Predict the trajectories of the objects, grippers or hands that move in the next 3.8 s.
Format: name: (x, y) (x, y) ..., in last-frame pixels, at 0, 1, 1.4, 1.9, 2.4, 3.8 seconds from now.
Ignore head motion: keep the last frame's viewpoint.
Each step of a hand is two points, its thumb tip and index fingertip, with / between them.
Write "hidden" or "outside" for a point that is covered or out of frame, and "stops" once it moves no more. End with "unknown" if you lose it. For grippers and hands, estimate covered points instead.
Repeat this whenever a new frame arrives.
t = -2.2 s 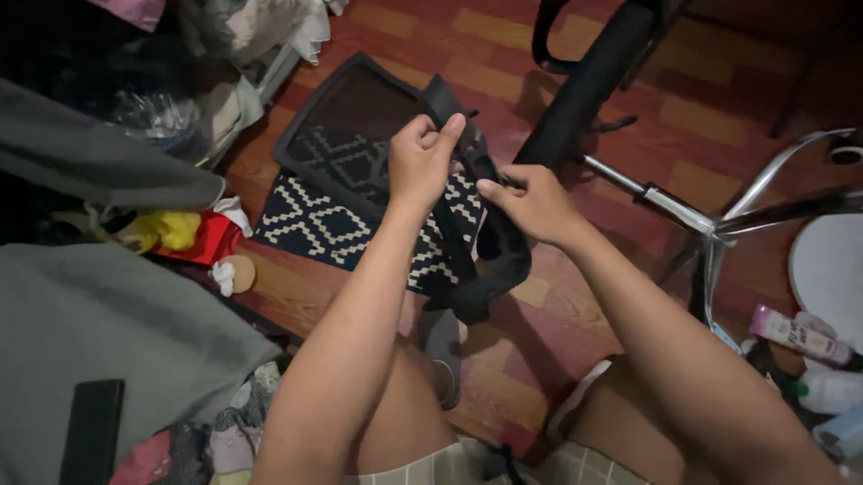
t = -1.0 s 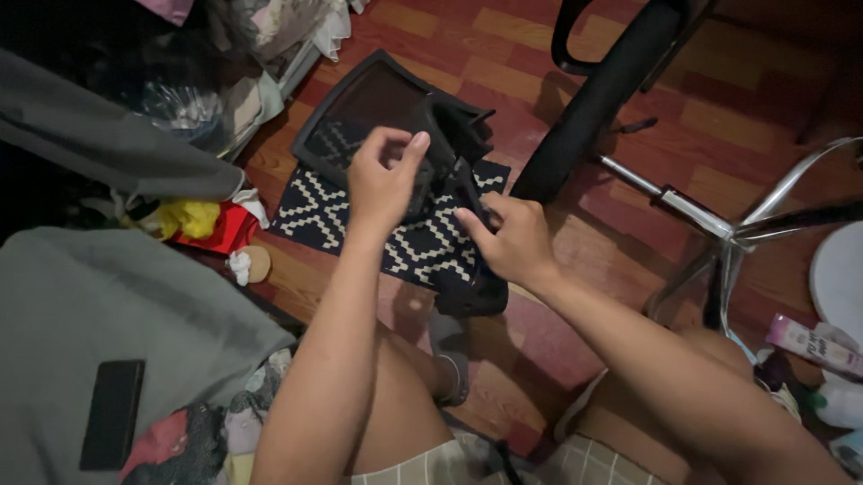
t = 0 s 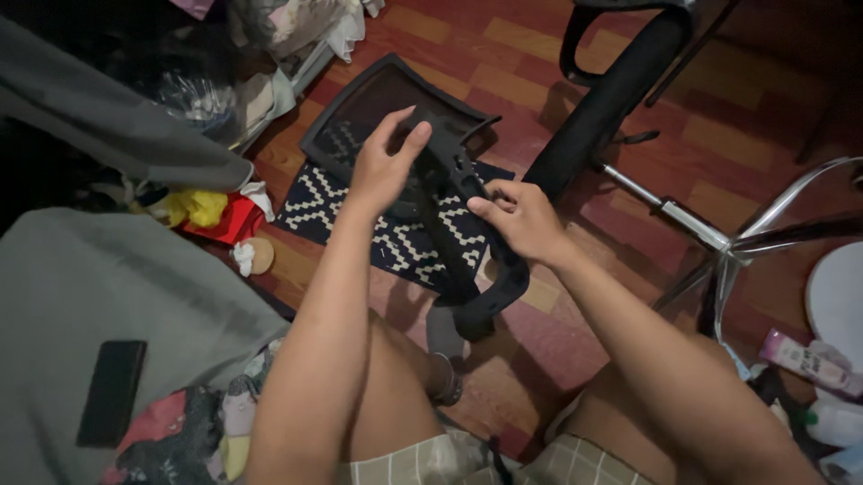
black plastic armrest: (461, 213) (451, 102) (417, 105) (411, 137) (394, 138) (400, 155)
office chair seat with chrome wheeled base: (593, 124) (593, 124) (593, 124) (593, 124) (593, 124) (563, 158)
left hand: (427, 126)/(415, 109) (364, 167)/(383, 181) (340, 171)/(325, 165) (369, 168)/(349, 144) (386, 166)/(372, 140) (586, 144)/(564, 104)
right hand: (473, 203)/(481, 209) (482, 69)/(473, 85) (434, 85)/(424, 89) (444, 117)/(438, 126) (438, 156)/(451, 147) (702, 284)/(717, 299)

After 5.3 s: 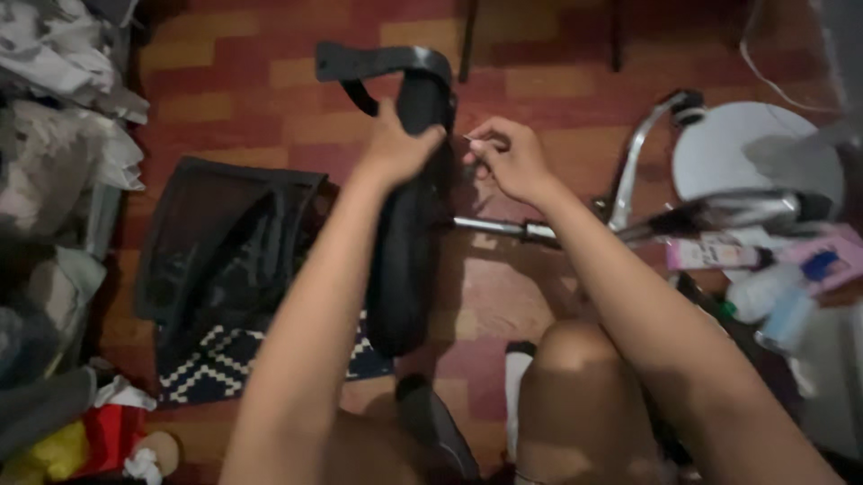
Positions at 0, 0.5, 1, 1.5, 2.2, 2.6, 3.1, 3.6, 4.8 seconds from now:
office chair seat with chrome wheeled base: (411, 222) (405, 218) (407, 218) (408, 221) (403, 231) (400, 232) (401, 237) stops
left hand: (443, 128)/(382, 91) (439, 129)/(408, 65) (444, 98)/(433, 87) (435, 92)/(430, 89) (431, 91)/(426, 86) (428, 90)/(424, 86) (431, 101)/(419, 74) (414, 93)/(415, 72) (421, 98)/(415, 77)
right hand: (476, 141)/(473, 140) (471, 135)/(462, 132) (465, 142)/(457, 142) (467, 139)/(460, 143) (461, 136)/(454, 137) (460, 137)/(454, 137) (460, 136)/(453, 136) (459, 137)/(452, 136) (479, 153)/(474, 147)

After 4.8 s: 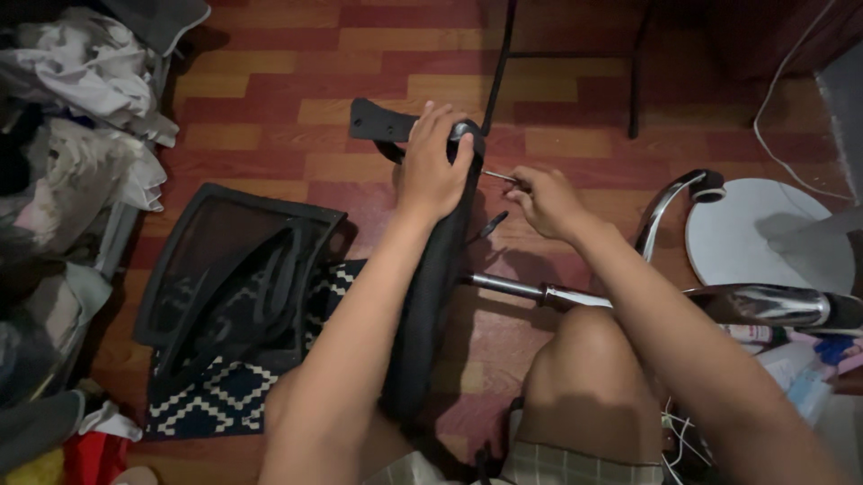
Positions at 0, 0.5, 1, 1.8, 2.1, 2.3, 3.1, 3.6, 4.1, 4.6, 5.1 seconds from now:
right hand: (514, 191)/(509, 185) (519, 181)/(507, 174) (515, 173)/(509, 169) (509, 189)/(508, 189) (515, 166)/(507, 172) (512, 171)/(507, 176) (516, 176)/(512, 186) (515, 157)/(512, 177) (511, 162)/(505, 168) (518, 164)/(507, 181) (510, 177)/(505, 174)

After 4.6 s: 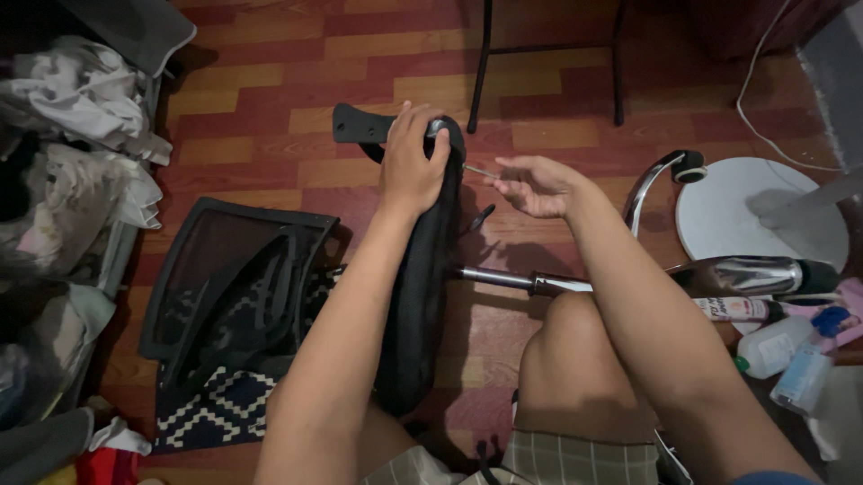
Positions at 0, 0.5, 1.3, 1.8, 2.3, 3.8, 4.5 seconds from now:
right hand: (500, 163)/(491, 180) (493, 176)/(488, 173) (499, 155)/(486, 171) (495, 175)/(490, 168) (488, 174)/(494, 180) (498, 174)/(496, 172) (499, 168)/(501, 160)

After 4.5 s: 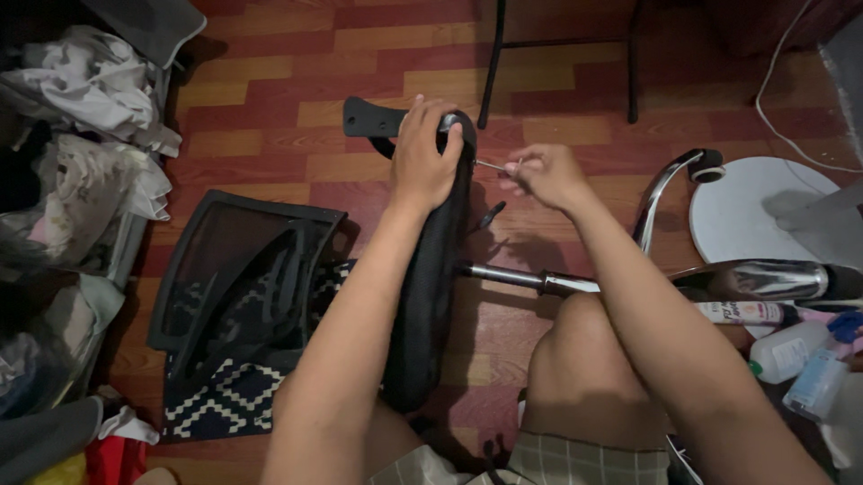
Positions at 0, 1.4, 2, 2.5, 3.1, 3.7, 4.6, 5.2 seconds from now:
right hand: (509, 164)/(511, 156) (507, 157)/(503, 177) (511, 167)/(509, 166) (511, 167)/(500, 173) (502, 166)/(504, 170) (515, 162)/(506, 178) (518, 156)/(504, 163) (502, 171)/(499, 161)

